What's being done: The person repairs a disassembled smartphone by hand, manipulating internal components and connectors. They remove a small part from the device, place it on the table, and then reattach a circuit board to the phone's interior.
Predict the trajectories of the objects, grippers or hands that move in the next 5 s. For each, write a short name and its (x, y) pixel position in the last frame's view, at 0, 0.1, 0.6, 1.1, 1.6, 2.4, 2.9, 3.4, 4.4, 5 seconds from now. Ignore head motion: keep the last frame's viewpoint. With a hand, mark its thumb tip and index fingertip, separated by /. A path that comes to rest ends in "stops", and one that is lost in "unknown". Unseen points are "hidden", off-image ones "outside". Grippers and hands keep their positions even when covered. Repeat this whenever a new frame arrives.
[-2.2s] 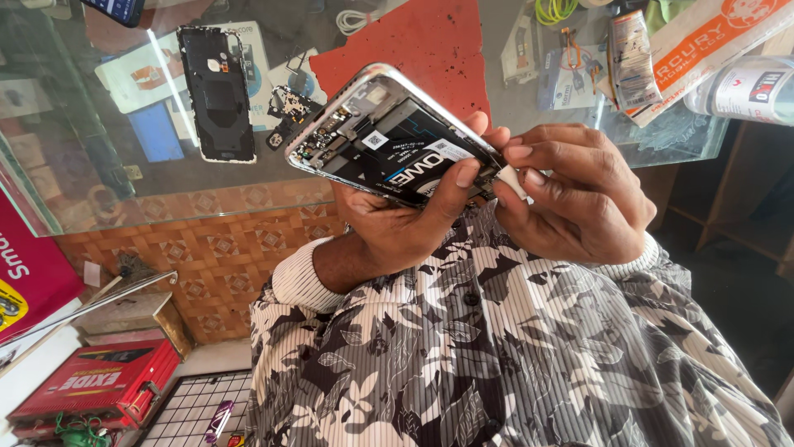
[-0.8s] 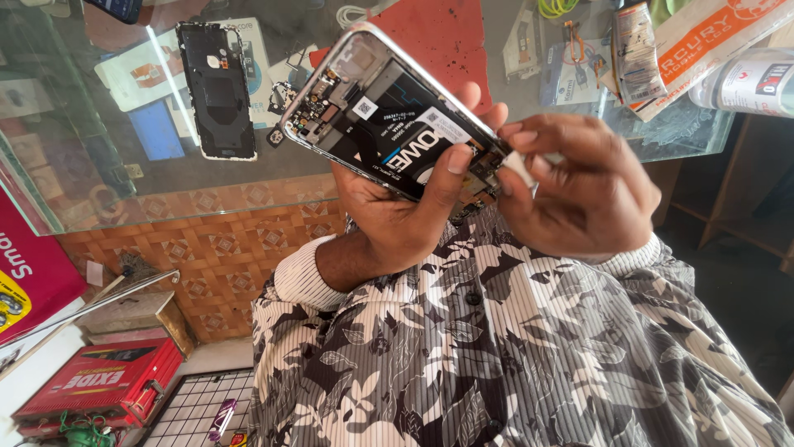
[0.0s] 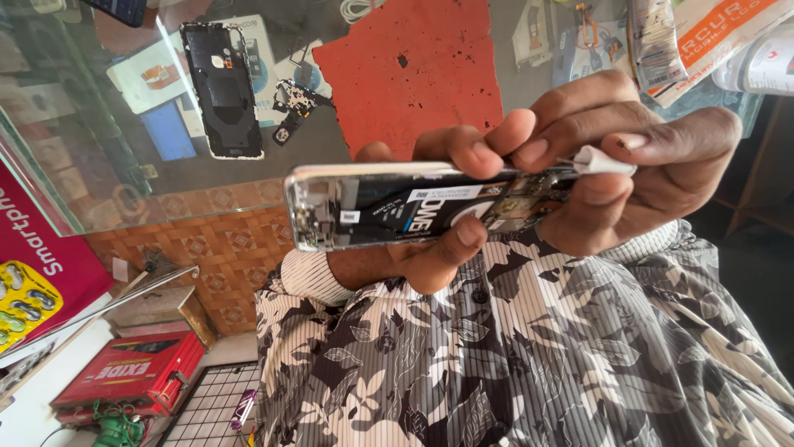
disassembled smartphone: (434, 204) (437, 214) (439, 234) (437, 235) (427, 198) (410, 153) (409, 128) (432, 115) (417, 61) (413, 50)
small white pry tool: (604, 161) (608, 176) (615, 185) (612, 191) (578, 234) (538, 168) (556, 144) (550, 30) (515, 57) (458, 32)
left hand: (474, 225)/(400, 153) (481, 235)/(405, 160) (500, 259)/(415, 192) (495, 258)/(417, 192) (479, 238)/(437, 160) (480, 164)/(446, 130) (480, 150)/(462, 121) (465, 157)/(449, 95) (458, 74)/(399, 43) (438, 65)/(407, 34)
right hand: (619, 177)/(648, 135) (621, 196)/(644, 148) (636, 203)/(642, 146) (626, 202)/(633, 150) (565, 247)/(610, 210) (538, 178)/(565, 147) (559, 152)/(587, 123) (561, 45)/(571, 24) (520, 70)/(539, 51) (513, 17)/(526, 1)

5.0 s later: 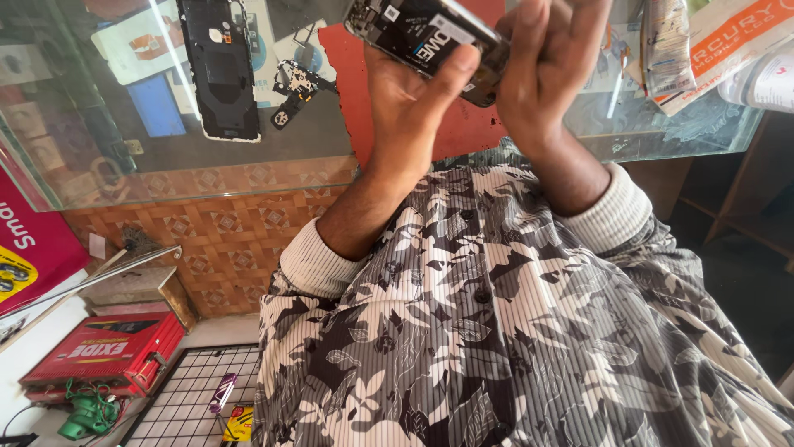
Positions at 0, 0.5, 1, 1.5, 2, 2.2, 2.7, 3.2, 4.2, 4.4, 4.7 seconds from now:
disassembled smartphone: (428, 43) (458, 105) (434, 72) (419, 133) (414, 194) (417, 193) (423, 191) (428, 177) (434, 224) (433, 221) (431, 212)
small white pry tool: (474, 28) (438, 10) hidden hidden hidden hidden hidden hidden hidden hidden hidden
left hand: (454, 60)/(423, 27) (430, 94)/(466, 88) (391, 56)/(458, 26) (377, 172)/(380, 69) (375, 222)/(403, 194) (386, 219)/(410, 191) (416, 234)/(426, 185) (426, 232)/(436, 163) (383, 267)/(400, 240) (381, 255)/(408, 237) (398, 249)/(419, 223)
right hand: (533, 16)/outside (465, 17)/(474, 36) unknown

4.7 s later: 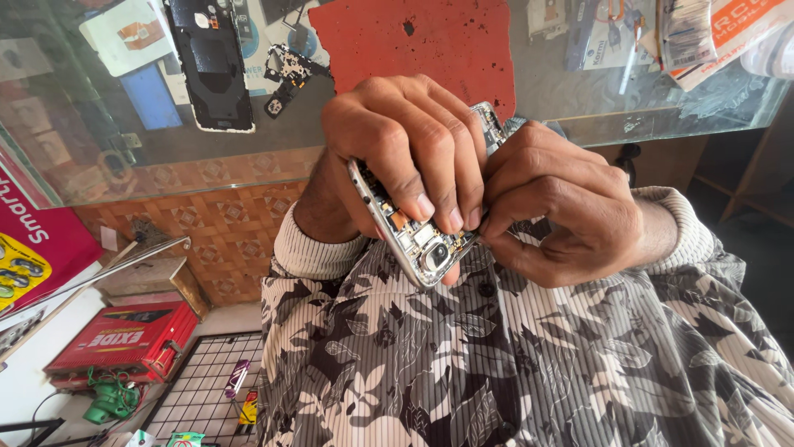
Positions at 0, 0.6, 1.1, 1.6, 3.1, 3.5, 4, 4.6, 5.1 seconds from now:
disassembled smartphone: (428, 199) (434, 192) (429, 193) (432, 226) (435, 220) (439, 195) (448, 176) stops
left hand: (393, 239)/(415, 211) (448, 240)/(435, 186) (432, 246)/(431, 189) (410, 274)/(415, 267) (406, 264)/(433, 236) (446, 219)/(443, 180) (472, 219)/(453, 157) stops
right hand: (474, 229)/(495, 221) (492, 220)/(507, 204) (490, 225)/(504, 206) (475, 256)/(490, 251) (473, 234)/(485, 221) (490, 213)/(501, 194) (500, 201)/(517, 184) stops

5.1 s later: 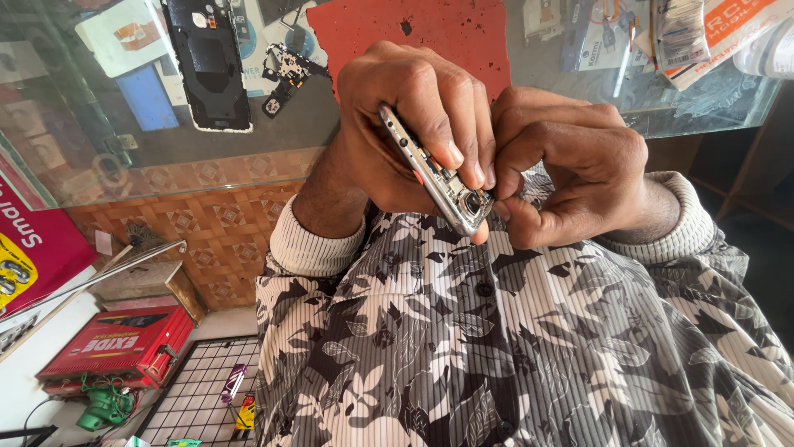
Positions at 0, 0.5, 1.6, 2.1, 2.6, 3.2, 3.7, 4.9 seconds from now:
disassembled smartphone: (440, 174) (437, 174) (441, 46) (457, 31) (447, 20) (473, 3) outside (483, 1)
phone back cover, black inside and printed white outside: (207, 62) (207, 62) (207, 62) (207, 62) (207, 62) (207, 62) (207, 62) outside
left hand: (464, 220)/(446, 159) (455, 216)/(437, 163) (486, 130)/(453, 52) outside outside outside (394, 50)/(377, 16) (337, 30)/outside
right hand: (495, 200)/(512, 183) (494, 198)/(508, 183) (496, 116)/(510, 107) (463, 63)/(473, 9) (472, 54)/(463, 36) (499, 43)/(501, 26) (502, 12)/outside (524, 34)/outside

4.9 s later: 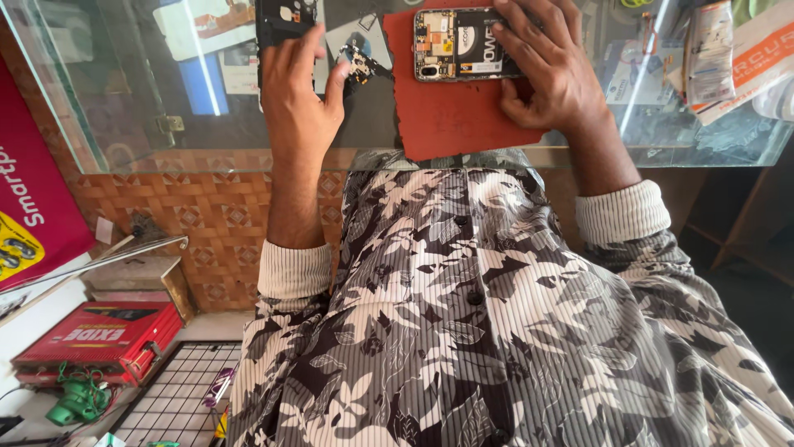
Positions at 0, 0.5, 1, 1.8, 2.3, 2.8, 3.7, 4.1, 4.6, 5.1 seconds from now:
phone back cover, black inside and printed white outside: (288, 27) (281, 46) (277, 37) (274, 15) (376, 57) (550, 33) (555, 15) outside outside outside
left hand: (341, 62)/(319, 29) (283, 72)/(269, 59) (293, 53)/(278, 44) (284, 41)/(279, 48) (346, 61)/(357, 60) (457, 103)/(426, 33) (455, 89)/(437, 5) (398, 57)/outside (339, 35)/(330, 21) (349, 27)/(340, 26)
right hand: (513, 82)/(504, 28) (507, 87)/(500, 33) (506, 90)/(501, 35) (503, 93)/(502, 42) (455, 130)/(482, 33) (524, 81)/(568, 6) (539, 54)/outside (530, 10)/outside unknown

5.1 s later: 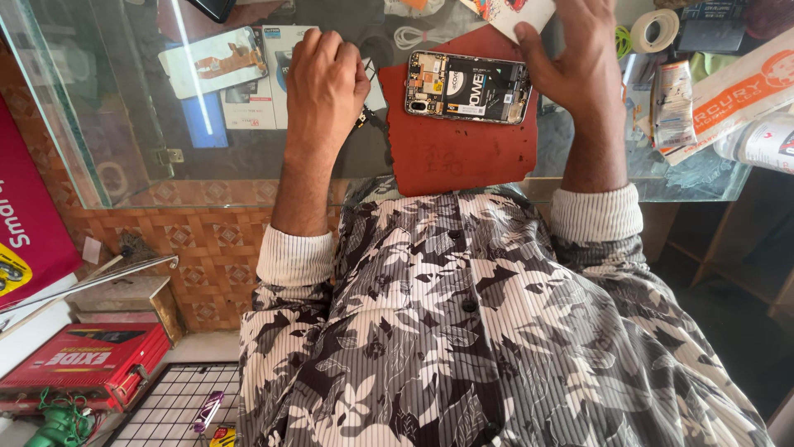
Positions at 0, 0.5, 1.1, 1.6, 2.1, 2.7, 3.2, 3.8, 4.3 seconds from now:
small black circuit board with white specks: (363, 117) (363, 117) hidden hidden (354, 103) (380, 119) (428, 97) (455, 115) (435, 89)
left hand: (356, 65)/(349, 65) (343, 68)/(338, 64) (404, 81)/(397, 83) (403, 74)/(395, 75) (357, 126)/(329, 96) (361, 118)/(360, 105) (403, 103)/(401, 95) (429, 130)/(428, 114) (416, 111)/(412, 94)
right hand: (530, 32)/outside (547, 59)/(543, 52) (473, 98)/(472, 95) (470, 99)/(470, 96) (470, 98)/(470, 95) (469, 99)/(469, 95) (423, 129)/(453, 50) (468, 88)/(462, 95) (430, 131)/(434, 77)

